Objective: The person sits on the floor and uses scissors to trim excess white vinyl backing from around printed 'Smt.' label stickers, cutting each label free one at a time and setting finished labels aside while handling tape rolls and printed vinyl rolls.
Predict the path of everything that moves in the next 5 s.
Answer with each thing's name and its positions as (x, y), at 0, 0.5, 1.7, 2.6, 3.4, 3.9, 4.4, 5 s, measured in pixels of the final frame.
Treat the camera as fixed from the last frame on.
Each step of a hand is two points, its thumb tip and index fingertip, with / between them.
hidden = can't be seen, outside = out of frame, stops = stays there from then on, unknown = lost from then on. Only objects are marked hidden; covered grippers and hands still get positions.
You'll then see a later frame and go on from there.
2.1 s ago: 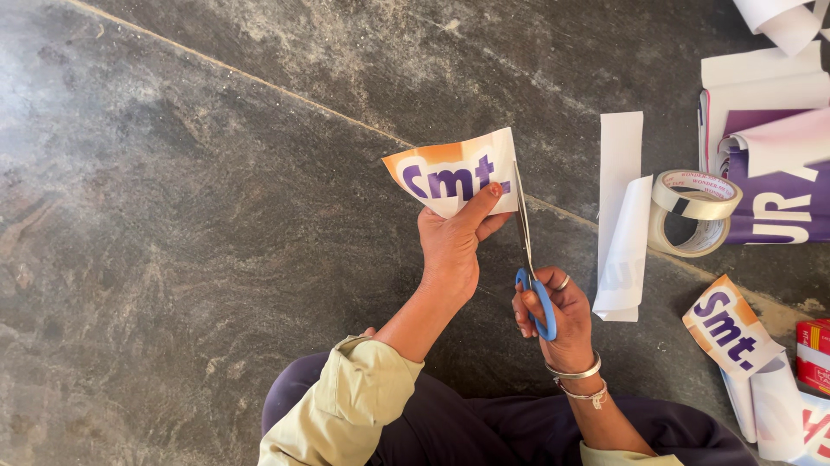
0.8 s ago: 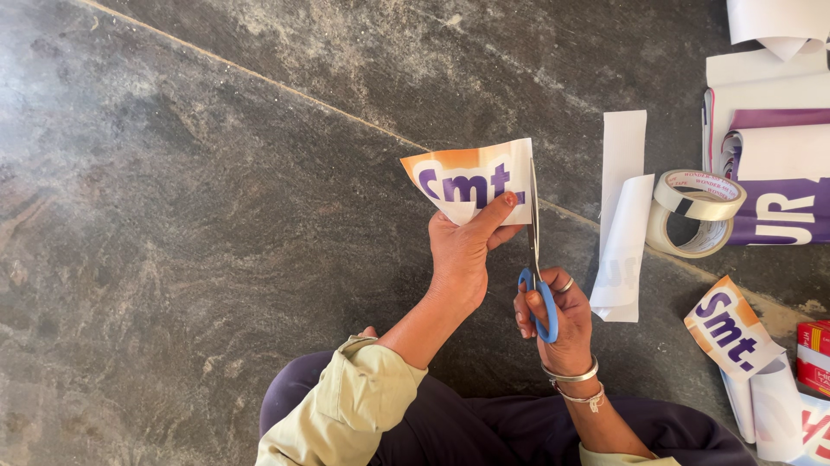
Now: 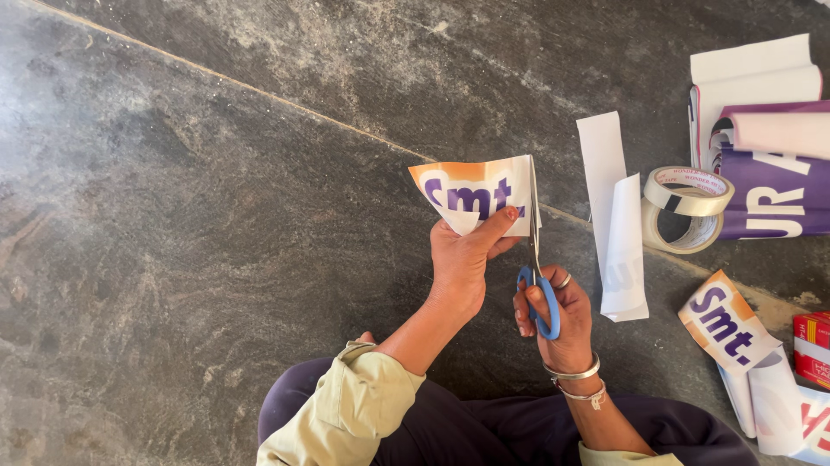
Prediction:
blue-handled scissors: (536, 269) (537, 267) outside outside outside outside (491, 285) (490, 305)
orange Smt. label: (475, 194) (474, 193) (562, 156) (507, 186) (533, 134) (528, 143) (361, 130) (577, 275)
long strip of Smt. labels: hidden hidden outside outside outside outside (550, 234) (607, 297)
left hand: (508, 211)/(503, 202) (510, 211)/(504, 200) (580, 175)/(568, 158) (531, 204)/(520, 183) (553, 149)/(541, 132) (544, 156)/(538, 146) (413, 147)/(397, 130) (572, 308)/(570, 291)
right hand: (532, 286)/(526, 287) (534, 284)/(531, 286) outside outside outside outside (515, 304)/(523, 282) (488, 303)/(483, 291)

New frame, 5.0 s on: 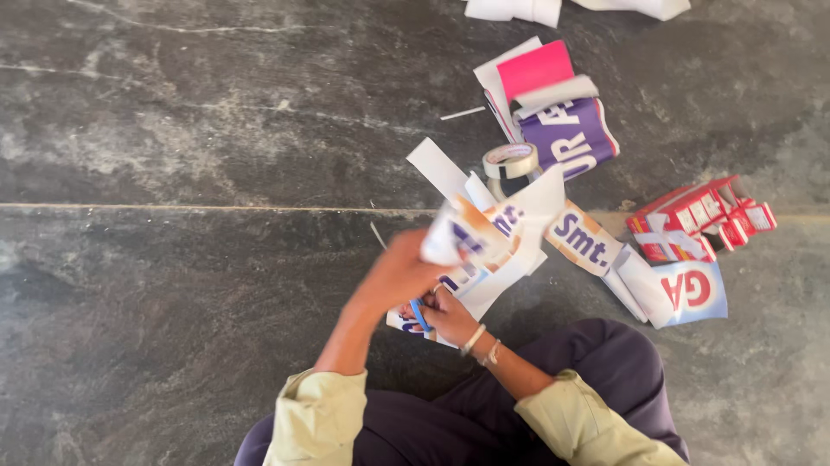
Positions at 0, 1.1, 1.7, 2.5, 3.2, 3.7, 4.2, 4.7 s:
blue-handled scissors: (412, 300) (586, 287) (475, 301) (476, 183) (434, 220) (443, 220) (457, 216) (457, 213)
orange Smt. label: (456, 238) (456, 288) (482, 318) (379, 158) (623, 148) (674, 190) (688, 190) (681, 185)
long strip of Smt. labels: (499, 252) (500, 270) (486, 350) (677, 225) stops
left hand: (463, 265)/(459, 254) (448, 318)/(457, 303) (454, 336)/(452, 328) (388, 194)/(379, 188) (508, 218)/(518, 203) (586, 219)/(582, 208) (579, 225)/(591, 193) (582, 216)/(588, 201)
right hand: (409, 299)/(403, 292) (594, 305)/(610, 288) (505, 325)/(505, 302) (478, 202)/(483, 198) (449, 240)/(456, 224) (454, 235)/(461, 211) (461, 223)/(470, 200) (459, 219)/(470, 200)

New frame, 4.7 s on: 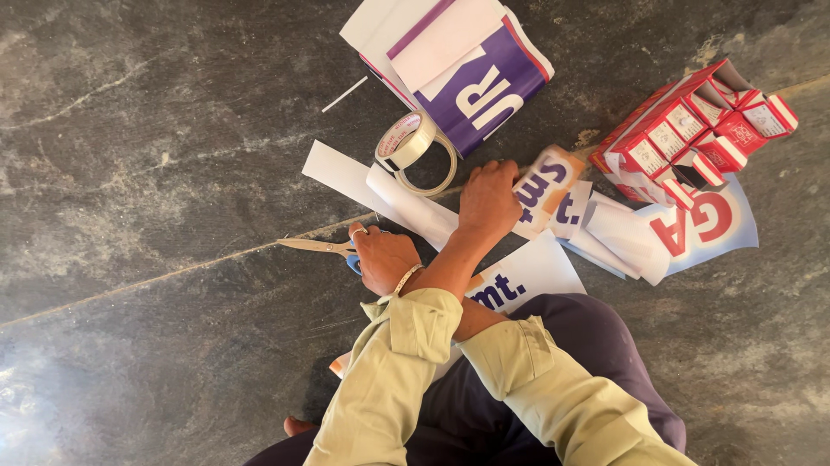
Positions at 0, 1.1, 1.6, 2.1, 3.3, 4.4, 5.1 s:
blue-handled scissors: (340, 249) (336, 251) (332, 258) (333, 257) (322, 263) (348, 260) (348, 260)
orange Smt. label: (545, 189) (515, 124) stops
wide clear tape roll: (425, 166) (434, 156) (478, 144) (523, 162) (524, 155) (516, 165) (593, 140)
blue and red GARU label: (703, 223) (703, 223) (703, 223) (703, 223) (531, 205) (495, 234) (529, 245)
small pale blue Smt. label: (630, 238) (630, 238) (630, 238) (630, 238) (457, 183) (470, 175) (522, 166)
bundle of red cartons: (693, 133) (693, 133) (693, 133) (693, 133) (693, 133) (693, 133) (744, 134)
left hand: (514, 189)/(515, 170) (452, 181)/(444, 178) (492, 194)/(491, 178) (519, 199)/(530, 184) (411, 192)/(412, 179) (444, 202)/(439, 187) (486, 183)/(498, 171)
right hand: (344, 255)/(352, 228) (351, 259)/(355, 241) (347, 259)/(347, 241) (348, 259)/(346, 239) (347, 278)/(347, 273) (523, 163)/(516, 127) (627, 127)/(613, 101)

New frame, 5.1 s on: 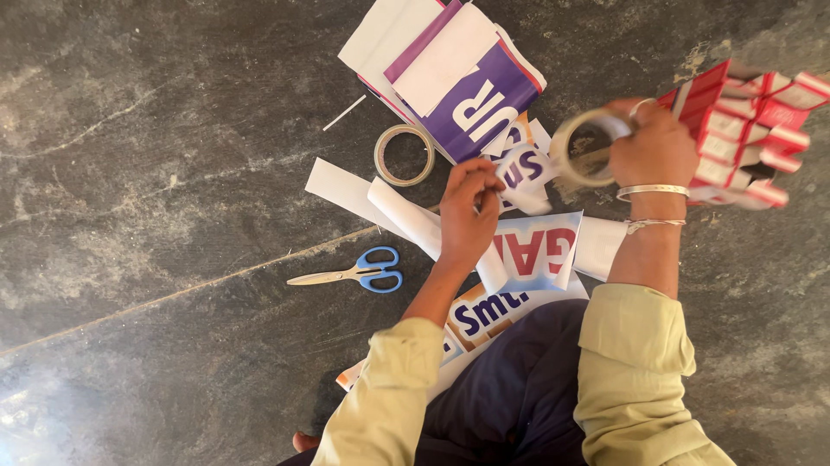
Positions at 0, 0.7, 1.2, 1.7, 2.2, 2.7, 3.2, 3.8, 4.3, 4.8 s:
wide clear tape roll: (590, 148) (551, 155) (652, 80) (586, 120) (581, 139) (610, 121) (528, 208) (534, 176) (535, 175) (538, 170)
blue and red GARU label: (532, 252) (521, 262) (539, 154) (527, 175) (580, 112) stops
blue and red GARU label: (599, 246) (599, 246) (599, 246) (599, 246) (630, 226) (544, 209) (533, 175) (522, 188) stops
folded purple printed vinyl stack: (444, 75) (444, 75) (444, 75) (444, 75) (444, 75) (444, 75) (444, 75) (444, 75) (463, 37) (464, 37)
left hand: (486, 193)/(498, 181) (469, 251)/(477, 210) (486, 186)/(501, 156) (510, 214)/(511, 182) (591, 242)/(603, 230) (501, 193)/(496, 183) (474, 187)/(457, 163) (493, 211)/(471, 167) (488, 153)/(479, 101) (483, 188)/(470, 154)
right hand: (624, 134)/(608, 109) (583, 134)/(561, 112) (685, 97)/(701, 39) (630, 120)/(618, 78) (625, 136)/(608, 96) (651, 124)/(645, 74) (538, 178)/(518, 165) (542, 159)/(531, 135) (535, 164)/(522, 126) (559, 154)/(540, 133)

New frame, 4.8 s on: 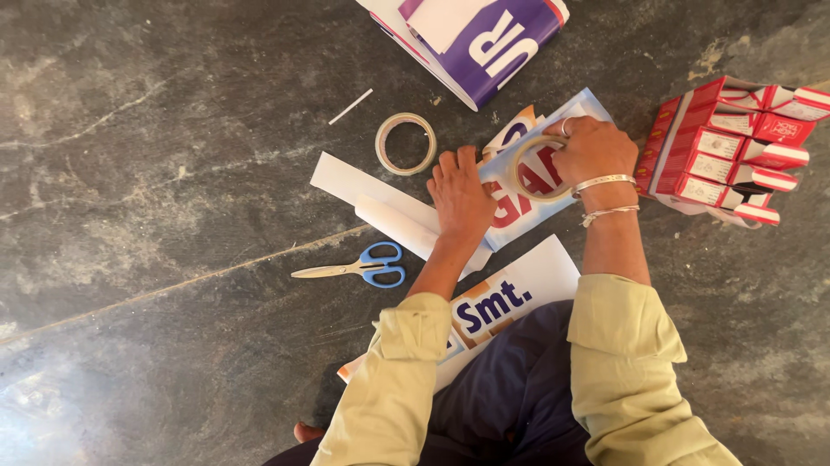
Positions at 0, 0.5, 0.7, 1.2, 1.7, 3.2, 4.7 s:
orange Smt. label: (511, 133) (535, 124) (536, 115) stops
wide clear tape roll: (542, 168) (555, 154) (556, 152) (550, 147) stops
blue and red GARU label: (525, 188) (542, 176) stops
bundle of red cartons: (726, 148) (726, 148) (726, 148) (721, 139) (627, 155) stops
pale blue Smt. label with wide white backing: (402, 220) (402, 220) (402, 220) (402, 220) (402, 220) (287, 291) (317, 299)
left hand: (486, 185)/(474, 151) (522, 135)/(524, 118) (508, 135)/(516, 104) (381, 293)/(374, 275) (348, 280)/(335, 261) (265, 267)/(297, 257) (262, 268)/(260, 276)
right hand: (564, 151)/(545, 130) (586, 135)/(566, 112) (591, 126)/(576, 108) (724, 135)/(799, 81) unknown

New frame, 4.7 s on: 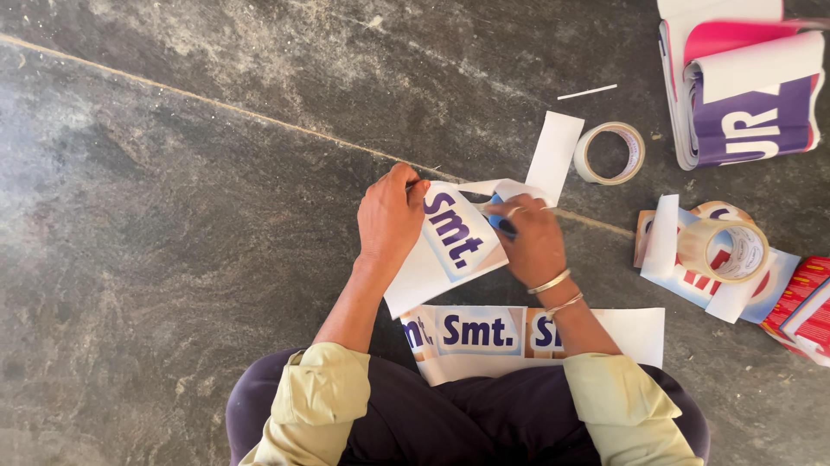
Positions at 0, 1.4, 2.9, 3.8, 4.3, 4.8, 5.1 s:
blue-handled scissors: (495, 211) (495, 211) (503, 183) (537, 202) (522, 192) stops
pale blue Smt. label with wide white backing: (447, 242) (460, 234) (467, 218) (454, 185) (457, 198) (464, 210) (462, 214)
left hand: (425, 182)/(415, 188) (446, 191)/(445, 186) (448, 166)/(444, 174) (410, 132)/(417, 139) (427, 141)/(433, 150) (443, 148)/(444, 157) (444, 152)/(444, 159)
right hand: (497, 231)/(498, 209) (530, 222)/(540, 182) (521, 194)/(525, 184) (546, 219)/(538, 215) (545, 210)/(522, 207) (532, 210)/(524, 201) (533, 210)/(524, 202)

